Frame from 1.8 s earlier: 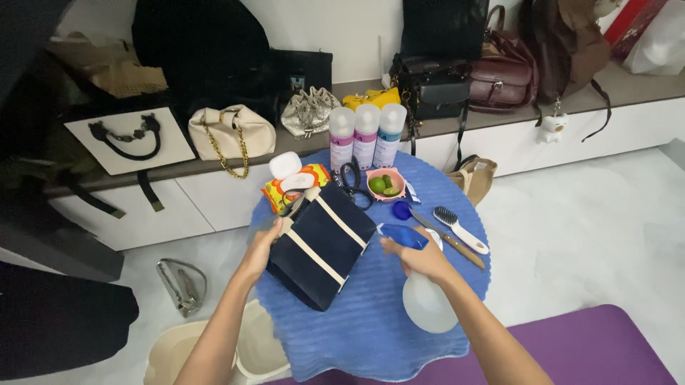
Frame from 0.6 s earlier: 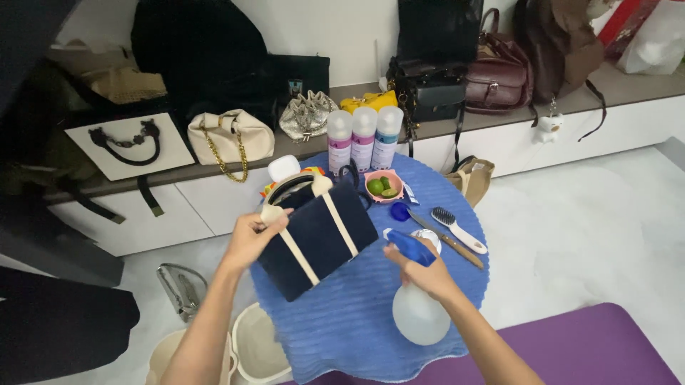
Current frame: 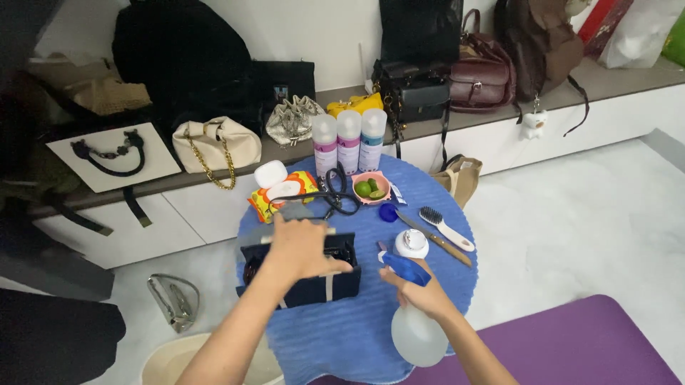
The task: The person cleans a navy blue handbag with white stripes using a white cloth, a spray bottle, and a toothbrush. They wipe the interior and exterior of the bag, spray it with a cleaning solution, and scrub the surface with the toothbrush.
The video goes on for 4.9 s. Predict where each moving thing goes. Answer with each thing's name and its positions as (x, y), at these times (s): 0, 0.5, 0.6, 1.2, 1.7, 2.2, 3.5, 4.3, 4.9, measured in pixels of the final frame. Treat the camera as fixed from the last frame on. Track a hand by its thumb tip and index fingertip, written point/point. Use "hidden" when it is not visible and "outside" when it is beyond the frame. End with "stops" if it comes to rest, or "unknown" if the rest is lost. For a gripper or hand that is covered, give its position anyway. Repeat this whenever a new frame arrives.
navy handbag with white stripes: (305, 273) (303, 248) (306, 244) (311, 246) (316, 257) (312, 259) (308, 266) (304, 273) (306, 266)
spray bottle with blue trigger: (416, 321) (418, 312) (417, 309) (421, 308) (411, 311) (408, 320) (415, 308) (419, 313) (436, 294)
left hand: (347, 271)/(331, 224) (297, 258)/(307, 253) (293, 253)/(305, 247) (321, 265)/(326, 256) (301, 254)/(293, 229) (284, 259)/(279, 250) (278, 277)/(268, 266) (280, 287)/(256, 276) (279, 280)/(258, 264)
right hand: (381, 273)/(387, 279) (377, 265)/(391, 284) (373, 262)/(388, 282) (382, 263)/(391, 275) (370, 263)/(377, 276) (363, 261)/(374, 284) (362, 268)/(371, 279) (339, 293)/(351, 300) (380, 246)/(390, 245)

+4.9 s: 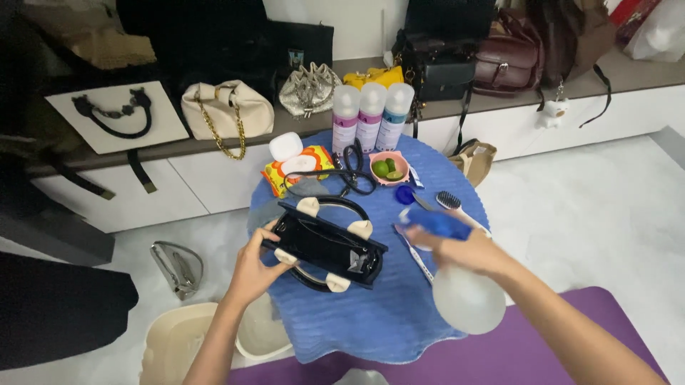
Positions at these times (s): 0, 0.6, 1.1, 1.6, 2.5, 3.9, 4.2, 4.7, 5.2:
navy handbag with white stripes: (324, 246) (328, 227) (325, 234) (330, 232) (326, 241) (326, 235) stops
spray bottle with blue trigger: (463, 283) (460, 146) (444, 156) stops
blue and white sachet: (415, 178) (415, 178) (415, 178) (415, 178) (413, 176) (339, 213) (339, 240) (323, 240) (312, 239)
left hand: (297, 260)/(276, 242) (297, 245)/(279, 226) (296, 244)/(278, 229) (277, 230)/(282, 221) (272, 219)/(259, 228) (352, 228)/(352, 222) (349, 244)/(351, 255) (326, 233)/(337, 245) (313, 236)/(326, 240)
right hand: (410, 231)/(417, 230) (467, 102)/(473, 108) (441, 117)/(453, 115) (458, 156)/(485, 142) (417, 182)/(424, 180) (356, 236)/(355, 227) (345, 257)/(342, 251) (333, 263)/(327, 255) (407, 261)/(415, 257)

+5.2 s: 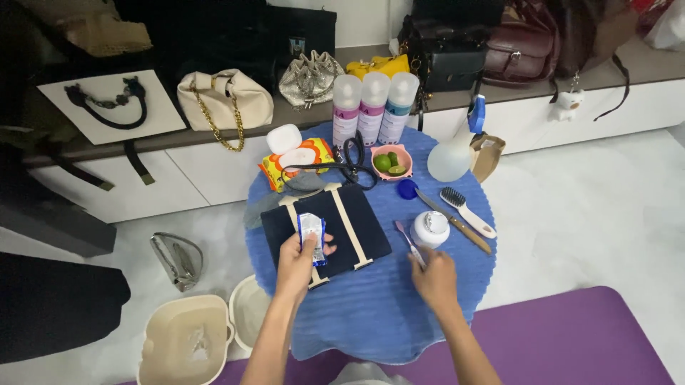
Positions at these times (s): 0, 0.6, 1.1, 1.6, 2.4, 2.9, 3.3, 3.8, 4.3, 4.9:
purple and white toothbrush: (417, 255) (375, 249) (344, 257) (340, 260) (348, 262) (395, 224) (448, 167) (445, 168) (448, 175) (353, 229)
blue and white sachet: (311, 236) (322, 230) (312, 231) (310, 232) (307, 224) (364, 233) (429, 177) (431, 173) (432, 178) (430, 180)
left hand: (312, 233)/(326, 237) (322, 235)/(330, 250) (312, 234)/(313, 234) (309, 233)/(310, 233) (308, 227)/(309, 224) (362, 234)/(370, 227) (314, 225)/(317, 209) (296, 230)/(298, 218) (286, 232)/(287, 220) (280, 224)/(272, 228)
right hand: (410, 258)/(418, 254) (386, 260)/(380, 252) (354, 269)/(345, 258) (350, 269)/(339, 258) (360, 270)/(349, 261) (374, 243)/(376, 242) (440, 183)/(442, 183) (442, 179)/(445, 183) (443, 183)/(449, 187) (365, 243)/(354, 221)

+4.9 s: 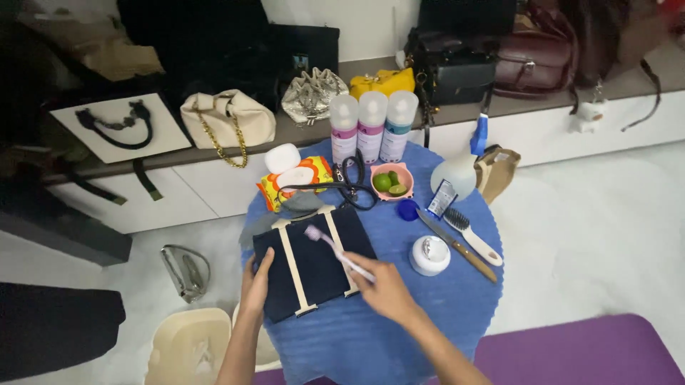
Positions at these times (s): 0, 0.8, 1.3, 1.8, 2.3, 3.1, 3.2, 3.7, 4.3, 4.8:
navy handbag with white stripes: (315, 262) (321, 272) (319, 275) (289, 327) outside outside outside outside outside outside
purple and white toothbrush: (345, 259) (331, 260) (312, 277) (305, 345) outside (280, 352) (283, 353) (268, 376) (292, 383) outside
left hand: (269, 252)/(264, 254) (270, 262)/(274, 256) (268, 264)/(275, 265) (229, 331)/(237, 324) outside outside outside outside outside outside
right hand: (355, 276)/(345, 252) (347, 274)/(332, 257) (335, 301)/(319, 279) (322, 365)/(309, 346) outside (281, 362)/(285, 350) (281, 358)/(288, 355) outside outside outside

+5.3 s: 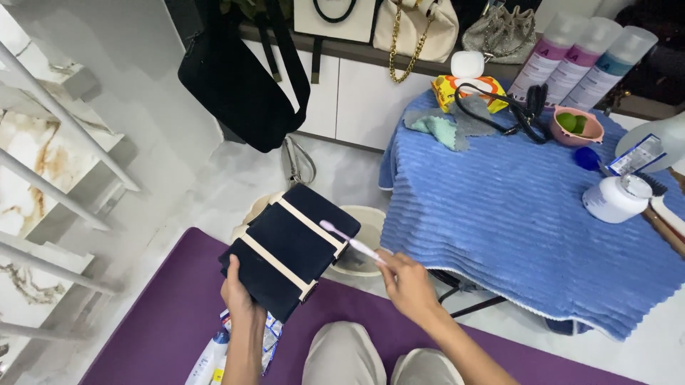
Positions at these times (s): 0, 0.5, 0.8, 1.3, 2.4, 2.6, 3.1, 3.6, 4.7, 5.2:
navy handbag with white stripes: (289, 251) (296, 249) (303, 241) (356, 224) (467, 196) (480, 191) (552, 205) (573, 230) (538, 192) (528, 202)
purple and white toothbrush: (360, 246) (366, 246) (389, 229) (446, 236) (559, 253) (589, 251) (625, 232) (656, 216) (599, 251) (570, 246)
left hand: (231, 261)/(246, 262) (237, 256)/(251, 258) (245, 248)/(258, 249) (295, 224)/(308, 218) (395, 177)/(400, 176) (411, 173)/(416, 173) (474, 154)/(480, 154) (534, 155)/(538, 121) (524, 137)/(514, 126) (517, 144)/(504, 136)
right hand: (384, 265)/(378, 249) (394, 263)/(391, 250) (408, 261)/(404, 244) (467, 274)/(462, 254) (571, 293)/(571, 271) (606, 295)/(611, 273) (635, 241)/(624, 240) (650, 239)/(621, 232) (590, 281)/(571, 265) (566, 286)/(569, 268)

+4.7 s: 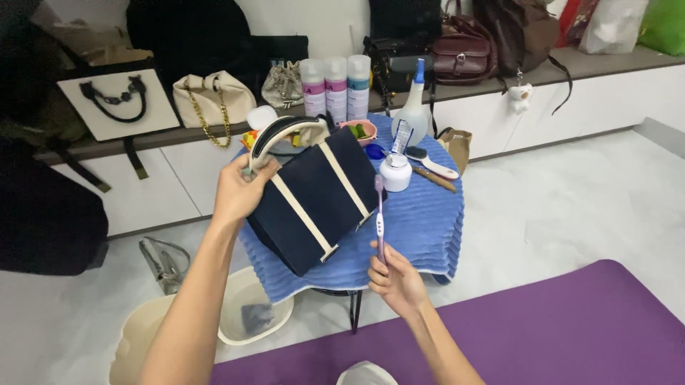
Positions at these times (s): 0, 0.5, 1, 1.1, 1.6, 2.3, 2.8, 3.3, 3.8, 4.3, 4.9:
navy handbag with white stripes: (316, 200) (315, 210) (317, 206) (314, 210) (314, 208) (309, 210) (172, 269) (109, 316) (139, 319) (153, 300) (191, 343)
purple and white toothbrush: (380, 222) (367, 227) (332, 265) (375, 238) (323, 279) (339, 225) (284, 264) (274, 321) (246, 330) (263, 325) (260, 311)
left hand: (280, 166)/(274, 160) (281, 172)/(273, 169) (280, 171)/(271, 171) (279, 171)/(270, 170) (280, 169)/(271, 173) (262, 163)/(257, 189) (98, 244)/(104, 258) (59, 303)/(45, 318) (89, 306)/(78, 324) (95, 288)/(99, 314) (126, 337)/(132, 350)
right hand: (384, 247)/(370, 241) (375, 259)/(376, 243) (364, 296)/(352, 268) (380, 274)/(378, 255) (359, 304)/(350, 281) (359, 251)/(360, 233) (299, 284)/(284, 284) (275, 329)/(279, 324) (251, 326)/(248, 331) (273, 329)/(272, 319) (275, 322)/(271, 311)

